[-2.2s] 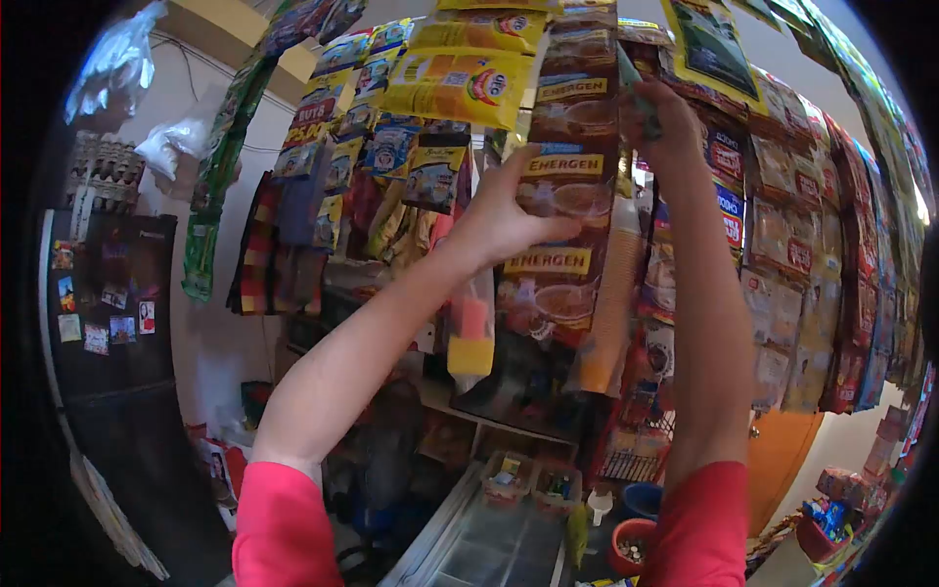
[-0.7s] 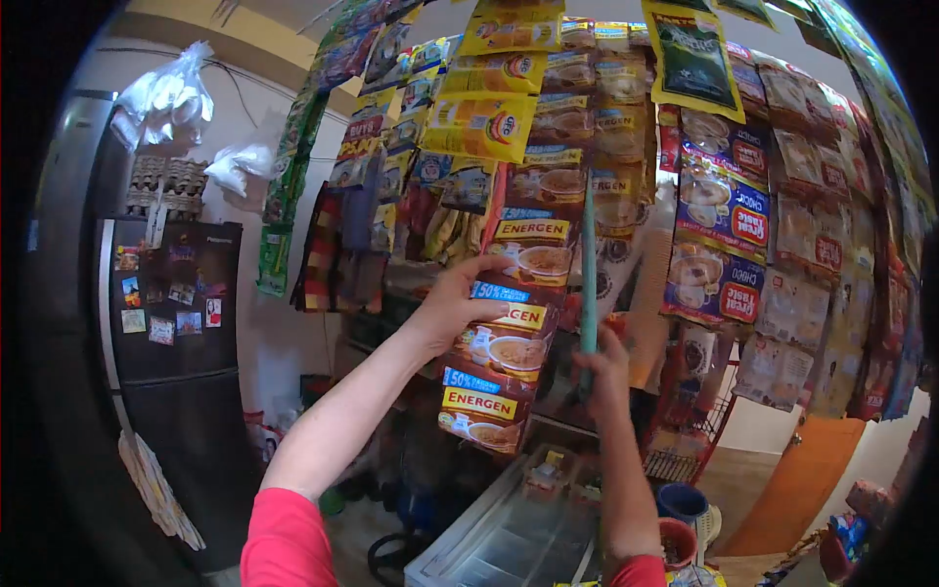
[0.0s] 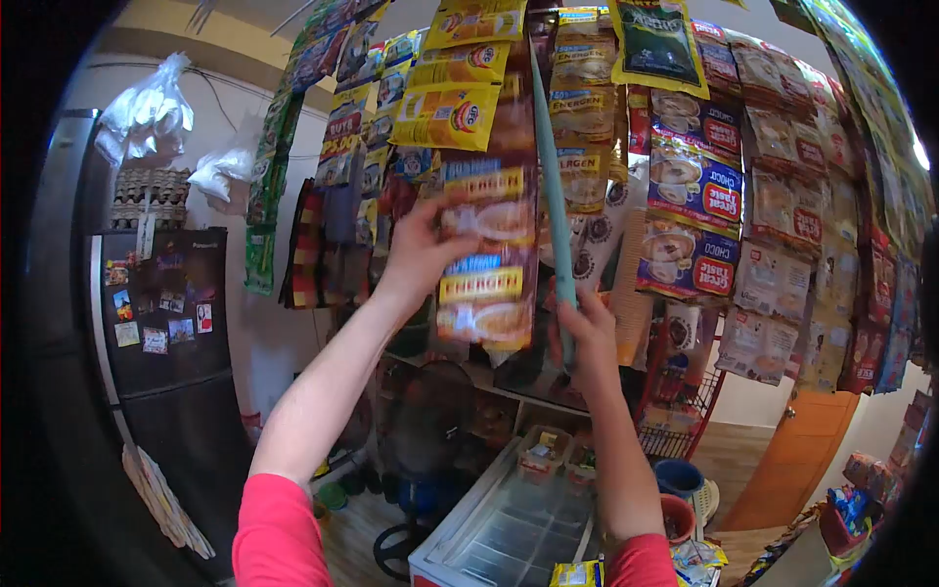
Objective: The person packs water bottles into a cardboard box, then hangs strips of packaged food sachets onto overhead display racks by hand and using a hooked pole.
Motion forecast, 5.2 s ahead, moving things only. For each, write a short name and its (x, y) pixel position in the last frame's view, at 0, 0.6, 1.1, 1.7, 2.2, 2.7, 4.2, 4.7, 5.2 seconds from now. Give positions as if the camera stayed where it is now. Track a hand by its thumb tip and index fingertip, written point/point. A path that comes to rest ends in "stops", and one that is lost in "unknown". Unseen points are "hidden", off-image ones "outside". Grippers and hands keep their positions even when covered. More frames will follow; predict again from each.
teal hooked pole: (552, 183) (582, 127) (585, 166) (609, 221) (590, 153) (574, 132) (631, 167) (631, 147) (635, 153)
brown Energen sachet strip: (496, 191) (538, 88) (515, 131) (507, 165) (520, 132) (515, 139) (512, 164) stops
left hand: (477, 249)/(468, 199) (525, 166)/(507, 127) (492, 208)/(480, 171) (484, 237)/(472, 199) (493, 176)/(488, 146) (493, 191)/(489, 157) (471, 180)/(473, 182) (482, 203)/(478, 193) (479, 210)/(469, 190)
right hand: (563, 305)/(556, 287) (580, 187)/(576, 195) (585, 252)/(582, 249) (613, 354)/(620, 334) (607, 268)/(605, 262) (584, 225)/(584, 227) (649, 270)/(646, 270) (647, 236)/(644, 243) (650, 243)/(648, 246)

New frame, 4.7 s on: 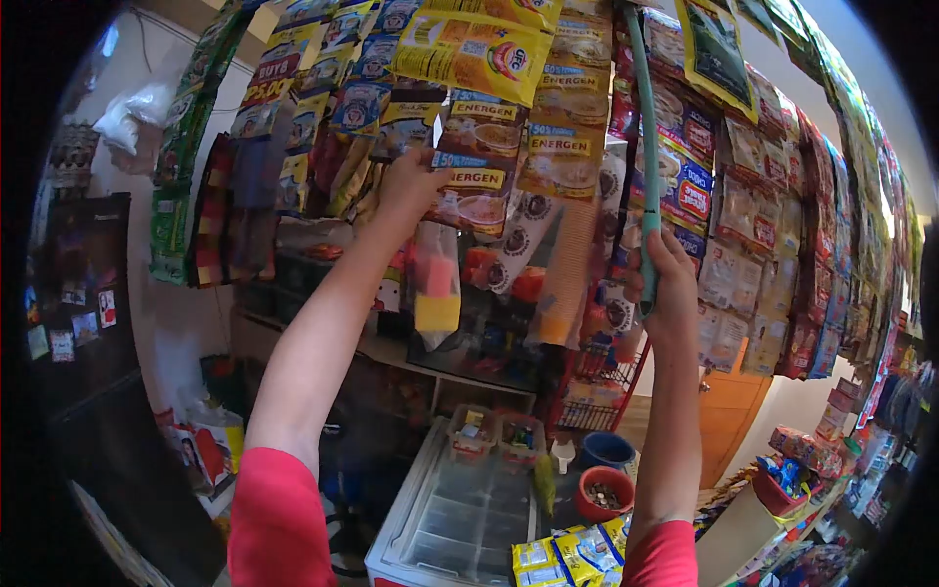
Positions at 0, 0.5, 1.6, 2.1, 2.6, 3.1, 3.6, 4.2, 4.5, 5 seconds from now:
teal hooked pole: (650, 139) (652, 146) (573, 70) (582, 129) (627, 220) (654, 261) (609, 289) (583, 269) (568, 317) (513, 333)
green Milo sachet strip: (186, 132) (186, 132) (186, 132) (186, 132) (186, 132) (186, 132) (186, 132) (195, 63) (190, 67) (178, 42)
left hand: (446, 169)/(437, 157) (444, 177)/(431, 152) (442, 175)/(431, 149) (446, 185)/(436, 152) (452, 188)/(433, 161) (337, 95)/(346, 48) (377, 31)/outside (197, 180)/(176, 104) (164, 180)/(186, 108) (131, 138)/(141, 112)
right hand: (654, 232)/(646, 237) (655, 239)/(648, 241) (578, 133)/(576, 144) (592, 240)/(582, 245) (636, 402)/(621, 376) (622, 531)/(624, 501) outside/(552, 552) outside/(533, 557) outside/(554, 556) (534, 584)/(546, 558)

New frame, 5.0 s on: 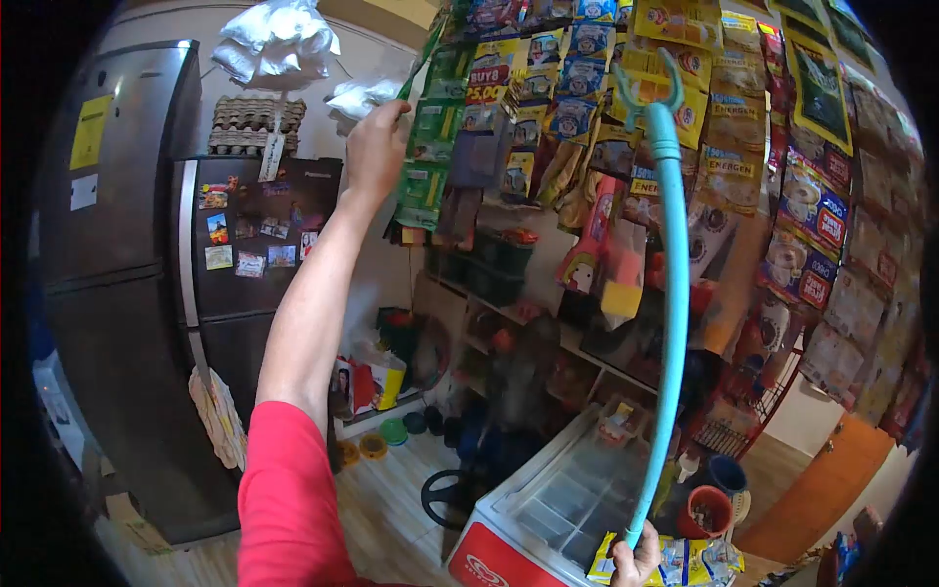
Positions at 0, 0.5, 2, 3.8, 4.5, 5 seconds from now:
teal hooked pole: (676, 316) (646, 314) (586, 391) (648, 416) (582, 395) (542, 391)
green Milo sachet strip: (423, 59) (412, 55) hidden (423, 113) stops
left hand: (397, 122)/(404, 105) (383, 153)/(395, 129) (461, 168)/(480, 134) (584, 444)/(600, 421) (477, 319)/(481, 295) (463, 337)/(468, 314)
right hand: (617, 540)/(638, 519) (576, 524)/(592, 504) (555, 546)/(574, 531) (599, 566)/(599, 565) (546, 540)/(548, 543) (516, 530)/(516, 530)

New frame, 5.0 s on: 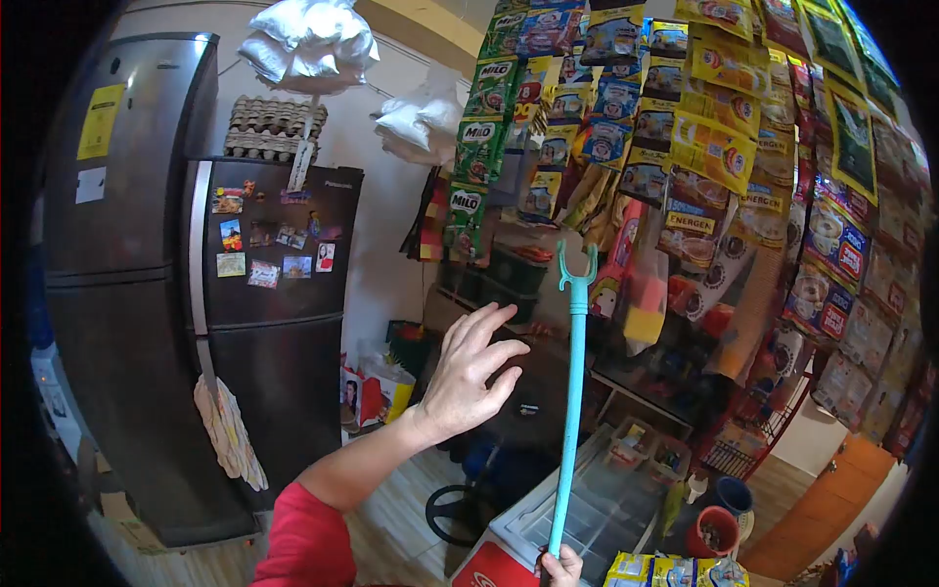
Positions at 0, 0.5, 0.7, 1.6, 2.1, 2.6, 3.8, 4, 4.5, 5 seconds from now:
teal hooked pole: (572, 418) (572, 409) (571, 409) (603, 420) (640, 430) (636, 337) (629, 88) (633, 98) (702, 157) (715, 171)
yellow and brown Birch Tree sachet strip: (613, 26) (613, 26) (613, 26) (613, 26) (613, 26) (613, 26) (613, 26) (649, 2) (633, 10) (625, 1)
left hand: (514, 372)/(521, 350) (513, 371)/(519, 350) (517, 385)/(525, 365) (571, 396)/(581, 373) (593, 416)/(604, 394) (660, 359)/(650, 258) (651, 59)/(623, 23) (639, 53)/(623, 25) (623, 45)/(615, 39) (600, 24)/(594, 17)
right hand: (544, 555)/(543, 554) (543, 544)/(542, 546) (542, 543)/(541, 544) (568, 551)/(571, 548) (583, 564)/(592, 553) (595, 534)/(587, 530) (638, 144)/(616, 149) (644, 157)/(624, 164) (709, 259)/(685, 249) (695, 325)/(725, 283)

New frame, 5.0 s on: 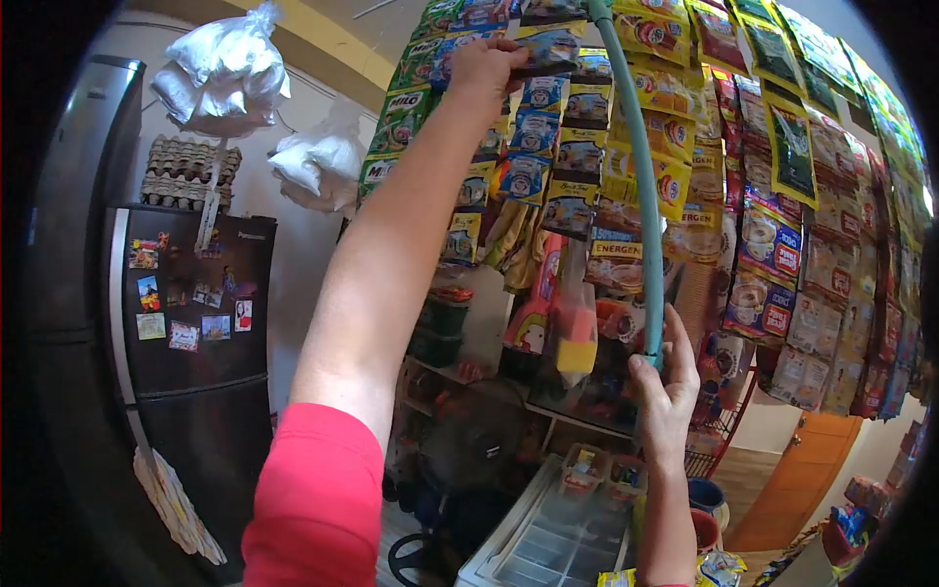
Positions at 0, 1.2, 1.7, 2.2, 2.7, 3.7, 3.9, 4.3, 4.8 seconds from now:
teal hooked pole: (648, 198) (605, 130) (583, 140) (599, 150) (617, 160) (500, 511) (502, 581) (520, 556) (518, 515)
yellow and brown Birch Tree sachet strip: (550, 26) outside hidden hidden hidden (494, 489) (480, 478) (499, 442) (505, 381)
left hand: (523, 50)/(517, 43) outside outside unknown
right hand: (640, 361)/(667, 312) (604, 291)/(628, 235) (567, 289)/(592, 228) unknown

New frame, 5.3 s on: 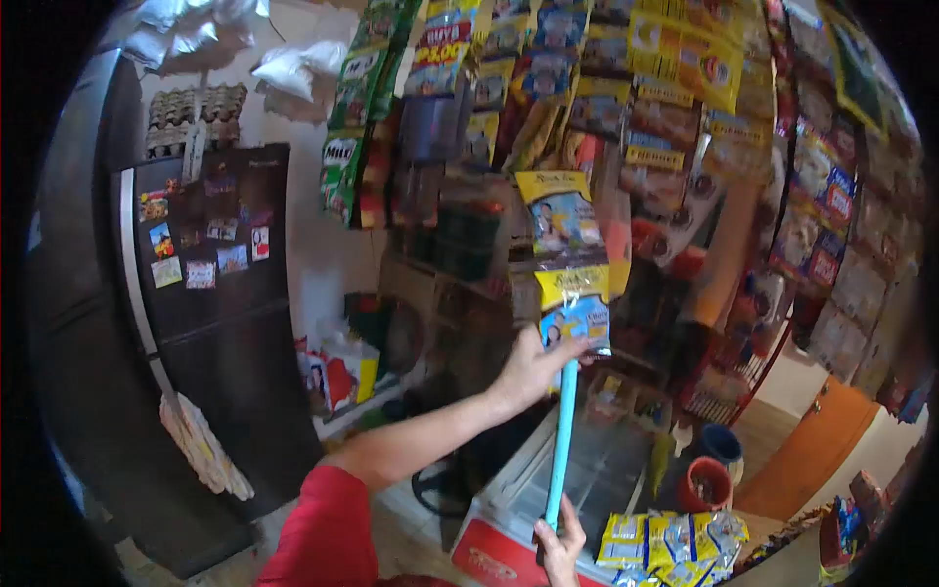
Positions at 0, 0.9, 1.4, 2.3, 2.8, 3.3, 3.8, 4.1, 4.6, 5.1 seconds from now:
teal hooked pole: (566, 396) (531, 379) (555, 380) (617, 205) (626, 12) outside (636, 0) outside (653, 56) (636, 101)
yellow and brown Birch Tree sachet strip: (558, 213) (471, 222) (511, 190) (431, 6) outside outside outside outside outside outside
left hand: (584, 338)/(589, 328) (584, 151)/(581, 149) (607, 334)/(616, 292) (632, 130)/(624, 91) (568, 136)/(548, 91) (558, 114)/(535, 90) (549, 87)/(526, 70) (543, 75)/(527, 66) (539, 68)/(528, 67) (520, 71)/(505, 61)
right hand: (536, 524)/(556, 498) (525, 542)/(547, 514) (528, 504)/(554, 477) (580, 343)/(632, 274) (622, 50)/(639, 23) (622, 10)/outside (633, 21)/(635, 10) (628, 17)/(630, 2) (647, 92)/(662, 63) (622, 227)/(651, 185)

